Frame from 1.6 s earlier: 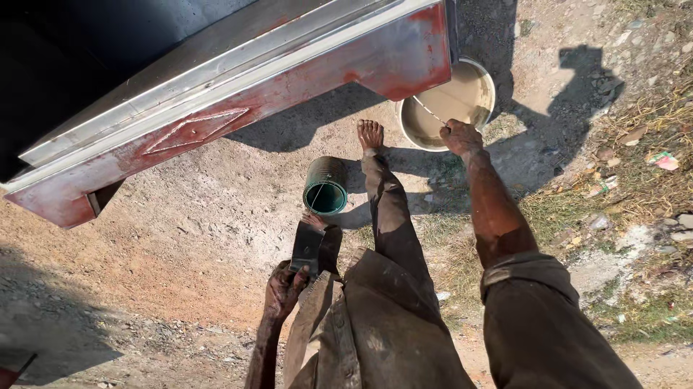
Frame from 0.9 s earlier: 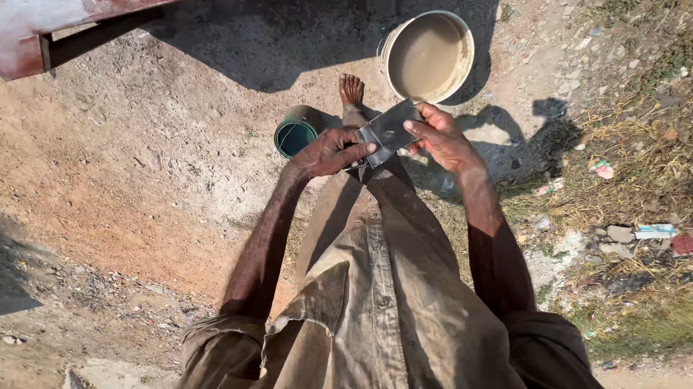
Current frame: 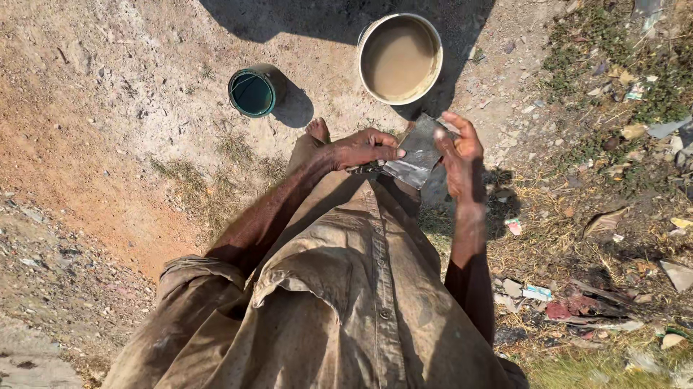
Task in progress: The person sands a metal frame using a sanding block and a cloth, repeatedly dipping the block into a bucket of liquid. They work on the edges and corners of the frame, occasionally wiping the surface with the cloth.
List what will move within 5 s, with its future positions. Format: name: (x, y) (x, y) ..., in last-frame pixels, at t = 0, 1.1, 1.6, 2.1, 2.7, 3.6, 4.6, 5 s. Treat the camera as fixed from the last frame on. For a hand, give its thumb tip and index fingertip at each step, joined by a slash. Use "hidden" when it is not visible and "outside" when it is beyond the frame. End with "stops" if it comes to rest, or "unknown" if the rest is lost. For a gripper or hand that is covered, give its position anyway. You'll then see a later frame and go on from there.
folded sandpaper piece: (418, 152) (395, 77) (403, 76) (394, 93) (426, 27) outside outside outside
black and grey knitted cloth: (364, 169) (385, 72) (393, 72) (405, 41) outside outside stops
left hand: (405, 151)/(391, 162) (400, 67)/(390, 69) (403, 68)/(397, 57) outside outside outside outside outside
right hand: (438, 137)/(446, 121) (393, 57)/(393, 66) (403, 72)/(406, 64) (396, 93)/(395, 93) (421, 41)/(432, 22) outside outside outside

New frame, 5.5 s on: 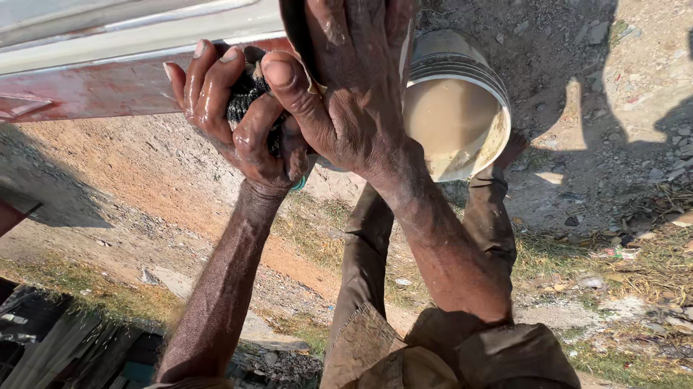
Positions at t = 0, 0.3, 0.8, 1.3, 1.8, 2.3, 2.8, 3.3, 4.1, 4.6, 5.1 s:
folded sandpaper piece: (297, 38) (329, 82) (334, 91) (350, 137) (298, 71) (348, 135) (280, 66) (354, 150) (298, 57) (355, 147) outside
black and grey knitted cloth: (253, 99) (274, 101) (273, 100) (276, 101) (256, 97) (272, 100) (253, 93) (269, 103) (243, 92) (279, 105) (258, 104)
left hand: (297, 110)/(271, 100) (287, 129)/(278, 102) (284, 125)/(272, 101) (289, 124)/(274, 103) (284, 126)/(264, 98) (290, 122)/(271, 102) (284, 125)/(260, 102) (283, 131)/(262, 108) (279, 119)/(257, 98) (314, 130)/(276, 106) (298, 90)/(267, 91)
right hand: (293, 120)/(318, 40) (313, 161)/(345, 73) (325, 149)/(352, 66) (319, 166)/(355, 83) (303, 155)/(334, 73) (319, 168)/(349, 94) (298, 155)/(322, 81) (319, 159)/(346, 79) (301, 148)/(342, 79) (315, 147)/(351, 71) (272, 56)/outside

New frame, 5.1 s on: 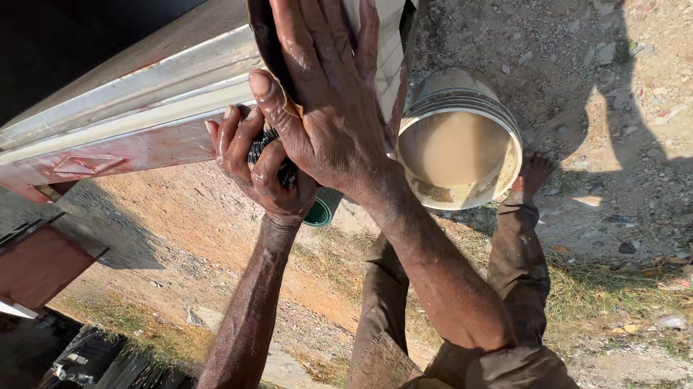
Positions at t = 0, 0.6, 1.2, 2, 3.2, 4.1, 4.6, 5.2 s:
folded sandpaper piece: (269, 49) (323, 114) (280, 31) (327, 128) (483, 198) (355, 171) (324, 97) (315, 78)
black and grey knitted cloth: (271, 153) (291, 143) (280, 146) (288, 153) hidden (276, 126) (289, 134) (286, 136)
left hand: (305, 139)/(278, 142) (318, 149)/(288, 140) (317, 152)/(289, 146) (314, 156)/(288, 149) (334, 49)/(333, 34) (293, 133)/(279, 118) (306, 142)/(285, 128) (329, 153)/(286, 130)
right hand: (281, 115)/(301, 44) (308, 139)/(313, 55) (281, 87)/(288, 8) (301, 128)/(310, 42) (486, 216)/(488, 189) (333, 195)/(353, 135) (308, 122)/(314, 34) (305, 101)/(301, 32)

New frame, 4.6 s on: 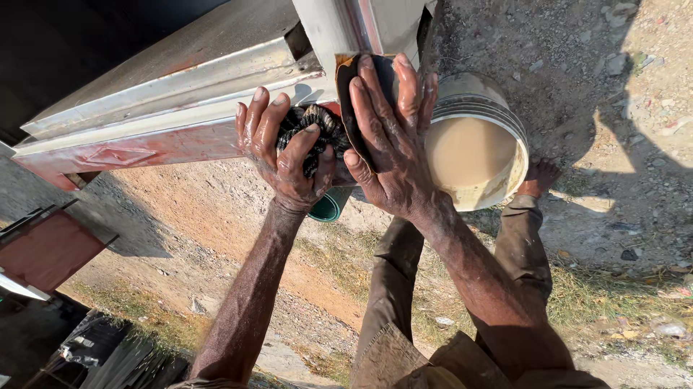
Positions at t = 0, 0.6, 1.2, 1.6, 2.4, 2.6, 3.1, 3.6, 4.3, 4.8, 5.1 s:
folded sandpaper piece: (349, 103) (341, 85) (402, 175) (491, 193) (473, 176) (446, 178) (395, 173) (393, 181) (396, 182) (406, 155) (370, 174)
black and grey knitted cloth: (312, 134) (310, 136) (263, 107) (283, 120) (307, 137) (302, 134) (316, 146) (316, 150) (310, 151) (312, 141) (306, 141)
left hand: (326, 141)/(309, 129) (348, 153)/(310, 130) (308, 95)/(292, 78) unknown
right hand: (333, 125)/(342, 46) (332, 106)/(330, 43) (408, 214)/(407, 169) (484, 203)/(486, 174) (462, 185)/(465, 175) (442, 198)/(455, 168) (393, 179)/(403, 145) (390, 184)/(404, 147) (392, 183)/(398, 146) (412, 189)/(409, 162) (371, 191)/(388, 152)

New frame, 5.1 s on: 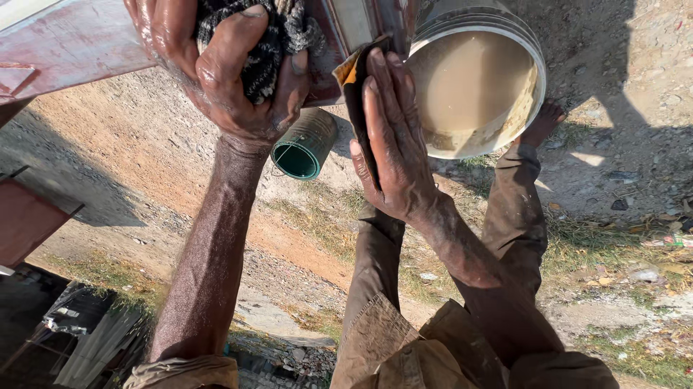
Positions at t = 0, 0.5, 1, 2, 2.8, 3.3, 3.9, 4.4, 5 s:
folded sandpaper piece: (356, 97) (318, 70) (284, 30) (295, 16) outside outside outside outside outside
black and grey knitted cloth: (260, 45) (241, 30) (231, 34) (216, 27) (242, 31) (255, 23) (261, 18) stops
left hand: (294, 54)/(251, 31) (274, 60)/(229, 25) (268, 57)/(227, 39) (240, 53)/(198, 35) (279, 43)/(242, 32) (302, 42)/(248, 31) (314, 37)/(249, 23) (308, 33)/(238, 17) (315, 49)/(245, 19)
right hand: (357, 124)/(381, 62) (306, 129)/(329, 21) (294, 112)/(327, 18) (306, 87)/outside (363, 42)/outside outside outside outside outside

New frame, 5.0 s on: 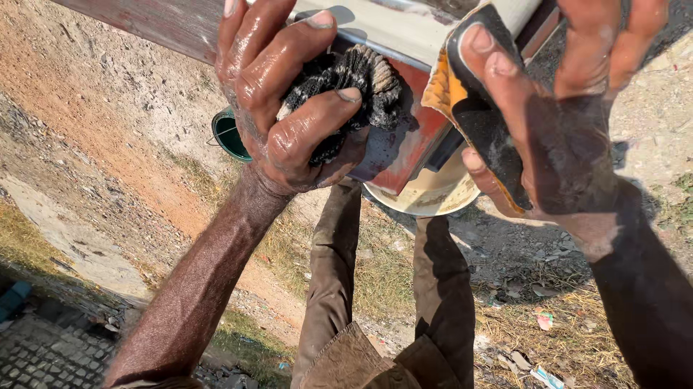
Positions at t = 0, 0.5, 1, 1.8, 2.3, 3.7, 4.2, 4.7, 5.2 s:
folded sandpaper piece: (474, 113) (572, 152) (403, 169) (386, 138) (372, 165) (355, 167) (375, 207) (419, 178) (418, 164)
black and grey knitted cloth: (346, 93) (341, 97) (332, 96) (317, 92) (309, 88) (272, 77) (291, 96) (403, 184) (396, 188)
left hand: (370, 132)/(344, 104) (376, 129)/(336, 101) (369, 128)/(329, 102) (344, 122)/(314, 91) (327, 117)/(300, 87) (285, 93)/(254, 62) (325, 90)/(301, 70) (411, 186)/(415, 166) (412, 184)/(418, 164)
right hand: (457, 119)/(491, 25) (500, 185)/(569, 93) (346, 206)/(420, 164) (337, 195)/(411, 143) (340, 194)/(400, 143) (324, 182)/(384, 144) (379, 232)/(399, 201) (420, 175)/(427, 163) (415, 161)/(417, 152)

